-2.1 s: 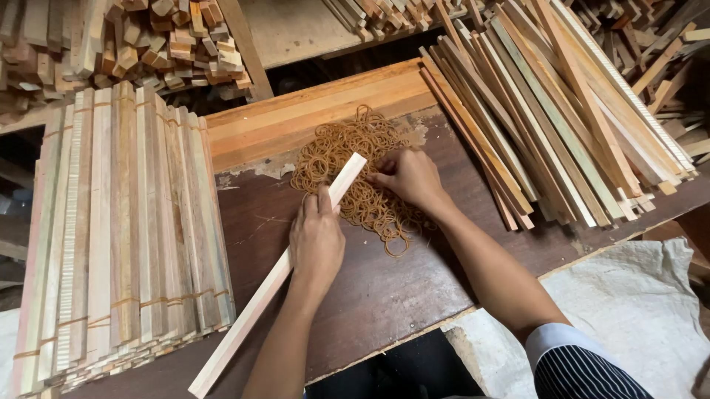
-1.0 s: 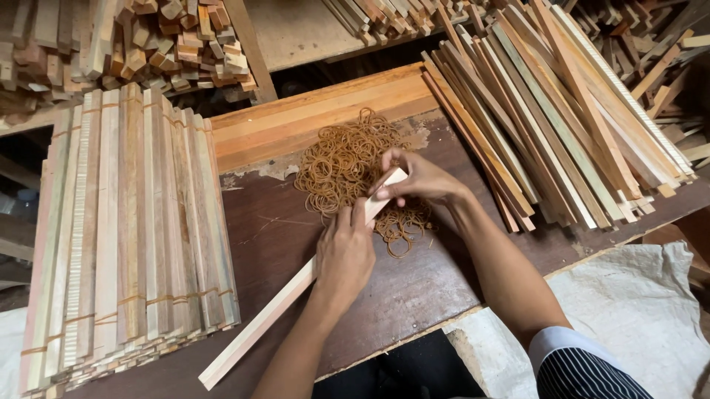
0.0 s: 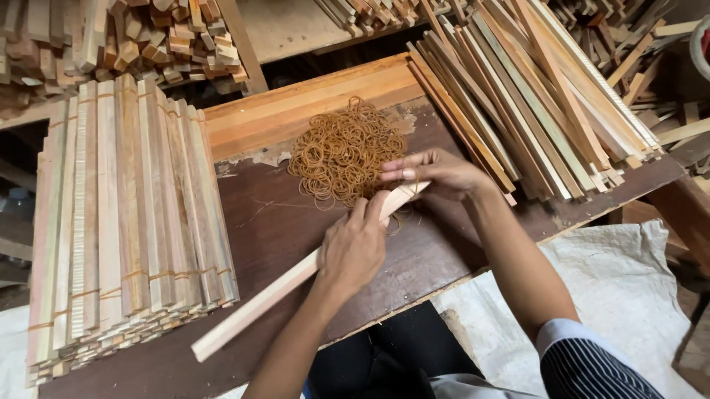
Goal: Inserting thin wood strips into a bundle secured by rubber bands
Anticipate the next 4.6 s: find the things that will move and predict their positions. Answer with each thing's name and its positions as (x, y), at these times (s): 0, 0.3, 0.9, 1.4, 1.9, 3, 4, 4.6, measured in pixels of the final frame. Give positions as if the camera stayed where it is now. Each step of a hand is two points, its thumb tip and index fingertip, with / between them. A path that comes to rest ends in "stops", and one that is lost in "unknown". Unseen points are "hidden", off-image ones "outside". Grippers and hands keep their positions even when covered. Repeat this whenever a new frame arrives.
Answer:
pale wood strip bundle: (308, 267) (326, 263) (308, 274) (337, 164) (313, 124) (325, 135) (357, 183) (293, 260)
tan rubber band: (412, 190) (428, 208) (416, 208) (390, 209) (366, 209) (354, 237) (332, 282) (242, 350)
left hand: (379, 223)/(385, 193) (403, 232)/(403, 208) (395, 233)/(407, 200) (434, 196)/(437, 198) (364, 184)/(352, 170) (355, 208)/(348, 193) (348, 255)/(348, 231) (344, 193)/(326, 174)
right hand: (407, 173)/(388, 164) (390, 196)/(395, 207) (423, 206)/(420, 187) (450, 213)/(439, 193) (367, 215)/(363, 204) (351, 234)/(335, 242) (374, 160)/(367, 163) (348, 150)/(351, 132)

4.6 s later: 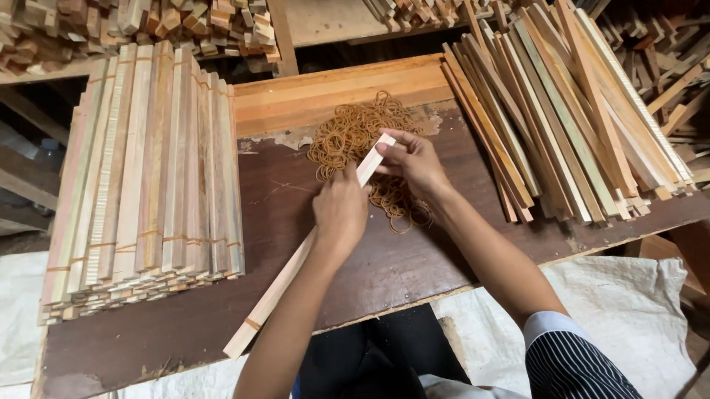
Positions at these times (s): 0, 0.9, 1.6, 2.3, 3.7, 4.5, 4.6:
pale wood strip bundle: (309, 245) (302, 236) (315, 239) (311, 272) (357, 121) (242, 148) (181, 148)
tan rubber band: (252, 324) (237, 306) (243, 306) (215, 320) hidden (183, 6) (126, 23)
tan rubber band: hidden (403, 142) (396, 169) (429, 215) (410, 220) (280, 268) (225, 273)
left hand: (367, 187)/(352, 167) (366, 178)/(358, 161) (389, 182)/(387, 154) (411, 230)/(411, 209) (413, 199)/(399, 195) (281, 244)/(268, 217) (218, 244)/(192, 211)
right hand: (377, 145)/(381, 128) (406, 138)/(408, 130) (403, 186)/(408, 177) (437, 199)/(420, 185) (416, 228)/(417, 210) (281, 277)/(278, 203) (225, 282)/(222, 199)

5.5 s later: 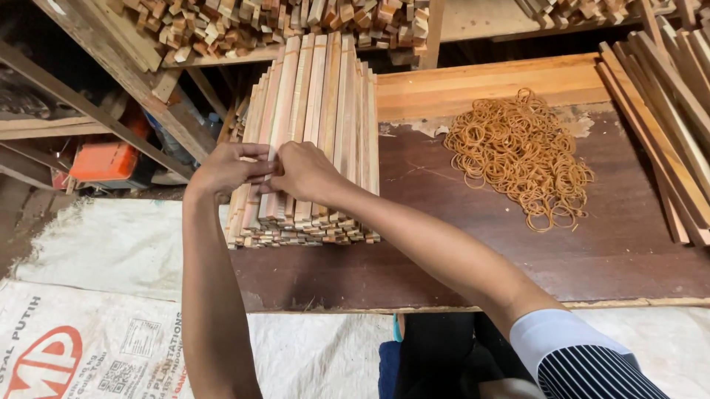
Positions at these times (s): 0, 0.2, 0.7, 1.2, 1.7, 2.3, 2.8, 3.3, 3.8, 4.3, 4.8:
orange wood strip bundle: (655, 142) (655, 142) (655, 142) (655, 142) (670, 123) (646, 147) (605, 189) (487, 189) (447, 207) (444, 211) (436, 211)
left hand: (275, 166)/(269, 152) (269, 168)/(263, 151) (281, 171)/(269, 144) (438, 178)/(433, 147) (663, 195)/(645, 179) (658, 188)/(625, 178) (620, 223)/(592, 199) (470, 222)/(480, 199) (521, 168)/(516, 146) (515, 172)/(515, 149) (507, 167)/(502, 149)
right hand: (271, 188)/(284, 182) (261, 193)/(275, 184) (276, 193)/(280, 173) (485, 198)/(481, 179) (691, 196)/(707, 181) (656, 209)/(668, 195) (634, 194)/(619, 209) (564, 125)/(598, 102) (535, 141)/(578, 115) (537, 141)/(562, 118) (569, 137)/(573, 129)

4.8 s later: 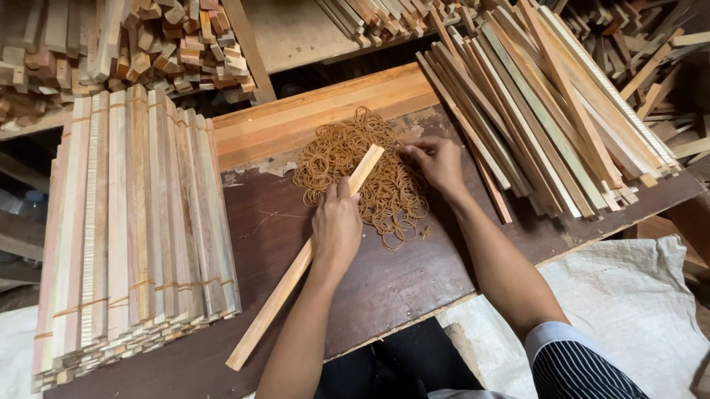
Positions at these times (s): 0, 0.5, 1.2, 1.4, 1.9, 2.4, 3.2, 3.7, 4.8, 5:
orange wood strip bundle: (305, 257) (304, 258) (307, 257) (313, 257) (326, 265) (340, 285) (320, 189) (336, 141) (373, 193) (362, 222)
tan rubber band: hidden (396, 161) (396, 152) (398, 155) (409, 183) (442, 226) (434, 213) (386, 234) (353, 278) (320, 300)
left hand: (355, 198)/(346, 181) (357, 201)/(349, 184) (360, 201)/(354, 182) (368, 203)/(361, 186) (373, 207)/(375, 164) (414, 254)/(436, 219) (398, 210)/(419, 194) (379, 199)/(367, 187) (364, 254)/(368, 232) (337, 282)/(346, 244)
right hand: (403, 153)/(403, 145) (395, 165)/(396, 160) (412, 143)/(401, 135) (403, 144)/(406, 132) (471, 194)/(450, 184) (413, 206)/(401, 212) (448, 218)/(438, 198) (387, 240)/(381, 226) (384, 167)/(381, 159) (396, 132)/(422, 96)

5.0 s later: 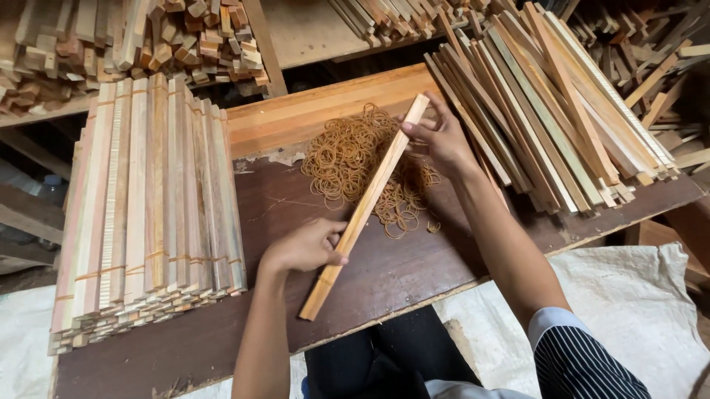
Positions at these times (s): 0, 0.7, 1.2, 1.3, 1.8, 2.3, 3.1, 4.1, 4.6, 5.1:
orange wood strip bundle: (367, 206) (303, 251) (300, 252) (301, 251) (301, 247) (300, 245) (309, 252) (325, 256) (313, 276) (314, 167)
tan rubber band: (325, 283) (255, 315) (253, 315) (252, 312) (250, 313) (248, 313) (252, 315) (238, 279) (234, 323) (237, 139)
tan rubber band: hidden hidden hidden (395, 142) (367, 174) (382, 168) (393, 156) (448, 220) (427, 201) (439, 212)
left hand: (342, 266)/(352, 232) (360, 183)/(354, 167) (359, 182)/(352, 167) (359, 180)/(352, 164) (358, 182)/(352, 162) (358, 181)/(354, 164) (378, 186)/(374, 174) (422, 233)/(436, 203) (413, 220)/(416, 198) (419, 203)/(426, 200)
right hand: (403, 126)/(429, 93) (396, 148)/(397, 141) (395, 147)/(395, 138) (394, 145)/(393, 136) (367, 176)/(366, 171) (393, 163)/(397, 154) (398, 144)/(389, 134) (398, 199)/(394, 213) (447, 194)/(440, 172) (447, 221)/(433, 199)

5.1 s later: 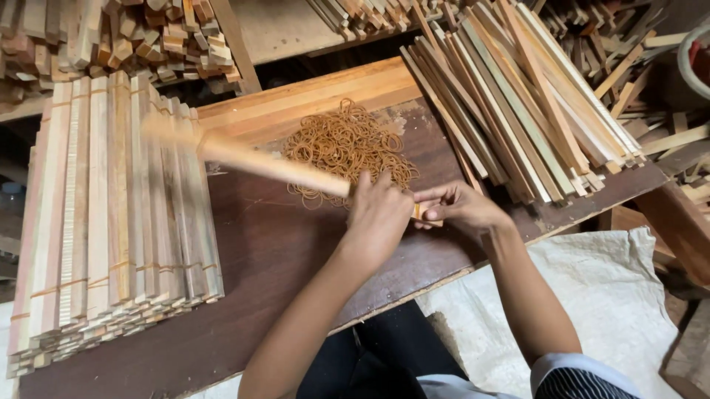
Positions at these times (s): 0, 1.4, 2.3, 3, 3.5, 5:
orange wood strip bundle: (288, 170) (306, 142) (145, 184) (147, 177) stops
pair of tan and reddish wood strips: hidden (449, 128) (449, 128) (449, 128) (447, 115) (445, 145)
tan rubber band: (203, 144) (279, 48) (106, 106) hidden hidden hidden
tan rubber band: (417, 209) (317, 252) (154, 258) (149, 254) stops
left hand: (397, 202)/(404, 199) (317, 258)/(312, 222) (138, 260)/(137, 241) (337, 207)/(339, 194) (464, 181)/(456, 172) (457, 188)/(437, 177)
right hand: (426, 218)/(411, 196) (319, 269)/(319, 207) (145, 260)/(152, 197) (332, 221)/(326, 208) (474, 173)/(477, 163) (461, 185)/(455, 182)

